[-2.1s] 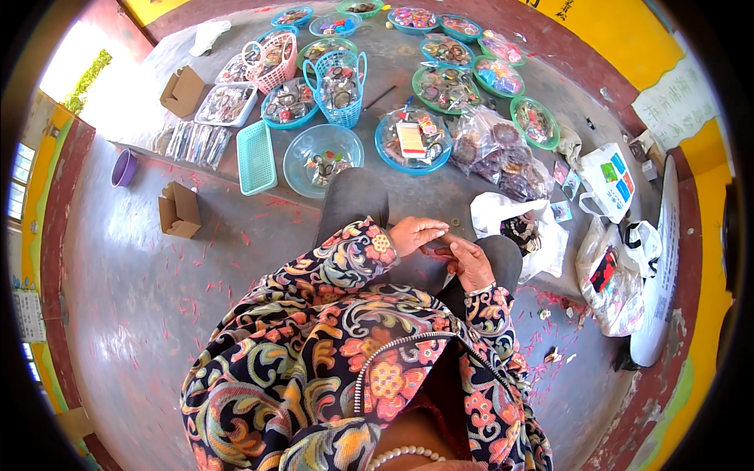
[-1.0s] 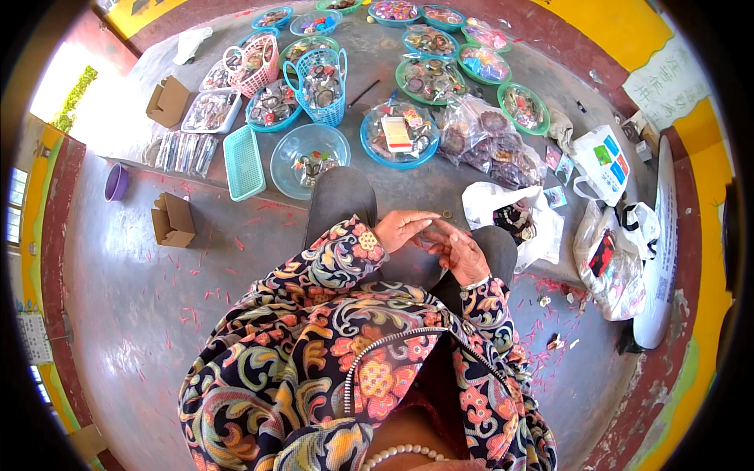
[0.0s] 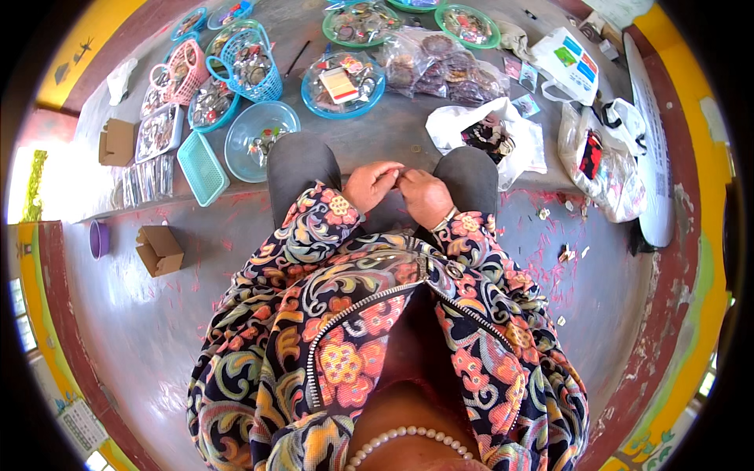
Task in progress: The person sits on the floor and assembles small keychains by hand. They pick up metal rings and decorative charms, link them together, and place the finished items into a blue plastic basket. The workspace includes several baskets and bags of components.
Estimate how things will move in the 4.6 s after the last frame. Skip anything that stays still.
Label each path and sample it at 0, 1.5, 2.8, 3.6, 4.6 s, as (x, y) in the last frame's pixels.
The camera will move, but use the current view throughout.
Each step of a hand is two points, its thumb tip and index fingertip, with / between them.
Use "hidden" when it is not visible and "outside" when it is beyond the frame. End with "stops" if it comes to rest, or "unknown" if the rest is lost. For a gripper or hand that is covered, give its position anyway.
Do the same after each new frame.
small clear plastic pouch: (397, 183) (381, 185) (395, 192) stops
left hand: (395, 175)/(399, 166) (384, 174)/(386, 173) (396, 180)/(406, 183) stops
right hand: (408, 192)/(402, 183) (480, 143)/(485, 142) (419, 163)/(416, 155) (411, 169)/(410, 163) (406, 176)/(409, 153)

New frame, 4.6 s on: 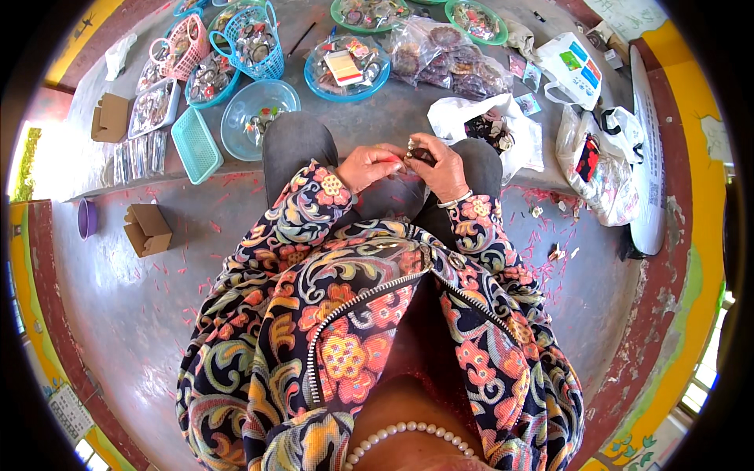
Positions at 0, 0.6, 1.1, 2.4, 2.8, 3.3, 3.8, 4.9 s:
black hair tie with beaded charm: (418, 153) (416, 161) (419, 153) (408, 162) (410, 163) (399, 163) (404, 164) (402, 173)
left hand: (397, 166)/(405, 166) (395, 166)/(403, 165) (390, 165)/(392, 168) (391, 171)/(389, 174) (394, 171)/(390, 175) (394, 170)/(397, 172) stops
right hand: (410, 161)/(415, 138) (408, 165)/(409, 152) (416, 161)/(413, 144) (413, 165)/(411, 155) (417, 166)/(415, 159) (407, 166)/(406, 160) (411, 169)/(405, 161) (407, 181)/(403, 164)

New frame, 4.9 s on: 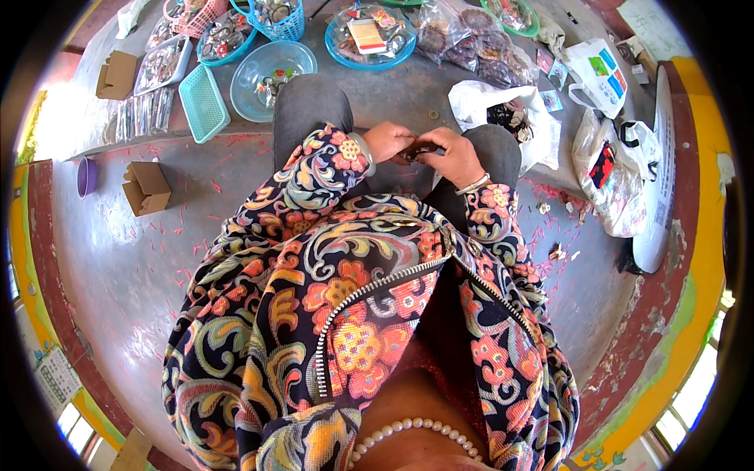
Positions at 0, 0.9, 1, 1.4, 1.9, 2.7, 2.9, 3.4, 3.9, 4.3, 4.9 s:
small clear plastic pouch: (408, 158) (409, 144) (408, 142) (405, 143) (405, 151) (400, 159) (401, 159) (398, 160) (399, 161) (409, 128) (408, 130)
black hair tie with beaded charm: (419, 148) (422, 131) (423, 131) (417, 119) (422, 131) (417, 143) (420, 139) (416, 144) (416, 149) (444, 124) (438, 123)
left hand: (414, 139)/(419, 146) (411, 125)/(422, 128) (409, 120)/(420, 124) (409, 121)/(421, 125) (410, 134)/(423, 138) (409, 135)/(421, 143) (408, 133)/(422, 140) (411, 134)/(422, 143) (412, 135)/(421, 144) (405, 106)/(412, 112) (415, 132)/(420, 123)
right hand: (424, 157)/(423, 139) (438, 137)/(445, 122) (440, 138)/(445, 120) (430, 147)/(429, 136) (424, 155)/(423, 146) (418, 164)/(418, 161) (415, 162)/(414, 156) (414, 168)/(413, 163) (416, 172)/(416, 169) (435, 132)/(433, 131) (437, 133)/(428, 131)

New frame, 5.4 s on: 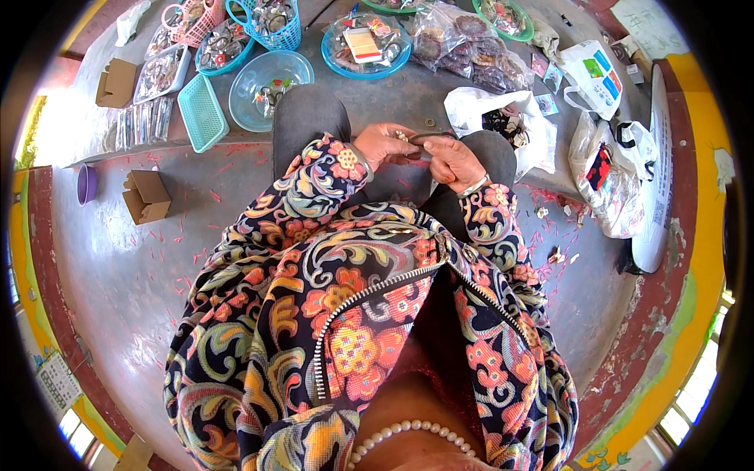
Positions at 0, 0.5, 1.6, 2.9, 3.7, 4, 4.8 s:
small clear plastic pouch: (404, 145) (403, 140) (405, 146) (417, 136) (415, 139) (415, 141) (412, 150)
right hand: (430, 144)/(417, 145) (429, 142)/(416, 143) (423, 151)/(411, 154) (435, 133)/(432, 128) (437, 137)/(437, 120) (436, 138)/(434, 124) (424, 154)/(422, 144)

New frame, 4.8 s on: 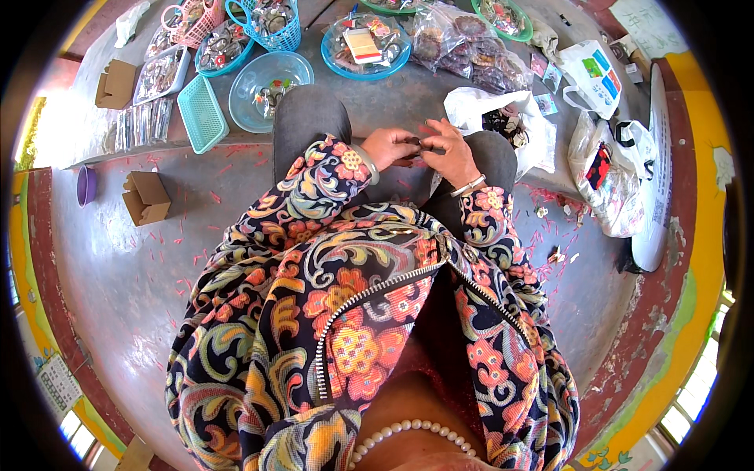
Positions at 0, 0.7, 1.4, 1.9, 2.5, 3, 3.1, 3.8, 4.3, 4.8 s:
small clear plastic pouch: (412, 151) (412, 153) (413, 155) (414, 141) (413, 131) (415, 134) (415, 134) (416, 138) (415, 136) (414, 146)
left hand: (415, 146)/(421, 145) (414, 147)/(419, 143) (415, 146)/(419, 142) (411, 138)/(417, 138) (402, 126)/(408, 127) (406, 130)/(412, 130) (406, 130)/(410, 130) (403, 124)/(411, 125) (406, 127)/(414, 125) (414, 141)/(419, 132)
right hand: (424, 155)/(422, 144) (426, 155)/(418, 145) (423, 159)/(412, 151) (430, 149)/(424, 137) (429, 137)/(432, 124) (430, 136)/(427, 133) (430, 136)/(428, 134) (431, 135)/(425, 136) (432, 133)/(434, 128) (425, 139)/(424, 136)

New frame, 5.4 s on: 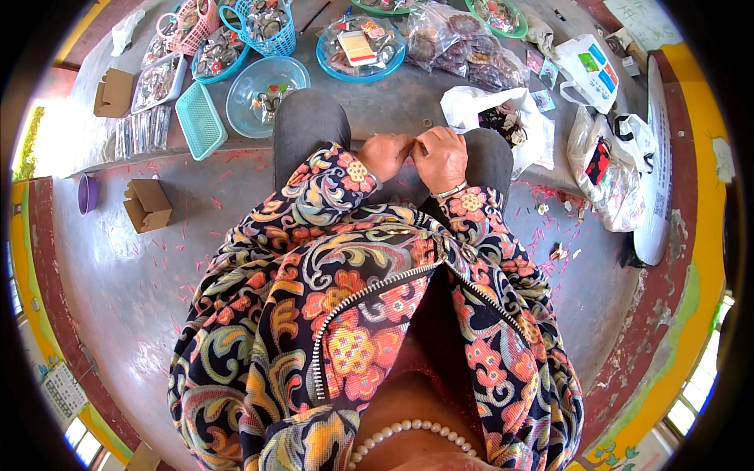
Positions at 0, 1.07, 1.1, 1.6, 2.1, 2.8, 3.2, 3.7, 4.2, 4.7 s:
small clear plastic pouch: (411, 152) (399, 138) (400, 139) (401, 144) (403, 142) (404, 138) (419, 148) stops
black hair tie with beaded charm: hidden (402, 144) (404, 145) (403, 151) (405, 149) (411, 146) (419, 155) (420, 163) stops
left hand: (409, 146)/(414, 140) (394, 123)/(402, 125) (393, 123)/(401, 125) (394, 127)/(402, 129) (398, 126)/(405, 128) (393, 120)/(403, 122) (403, 127)/(412, 128) (408, 136)/(415, 135) (406, 135)/(416, 130) (405, 127)/(413, 131)
right hand: (422, 145)/(423, 142) (545, 169)/(542, 164) (551, 177)/(549, 172) (516, 258)/(507, 257) (523, 233)/(512, 231) (483, 140)/(480, 132) (428, 143)/(426, 140) (431, 143)/(428, 136) stops

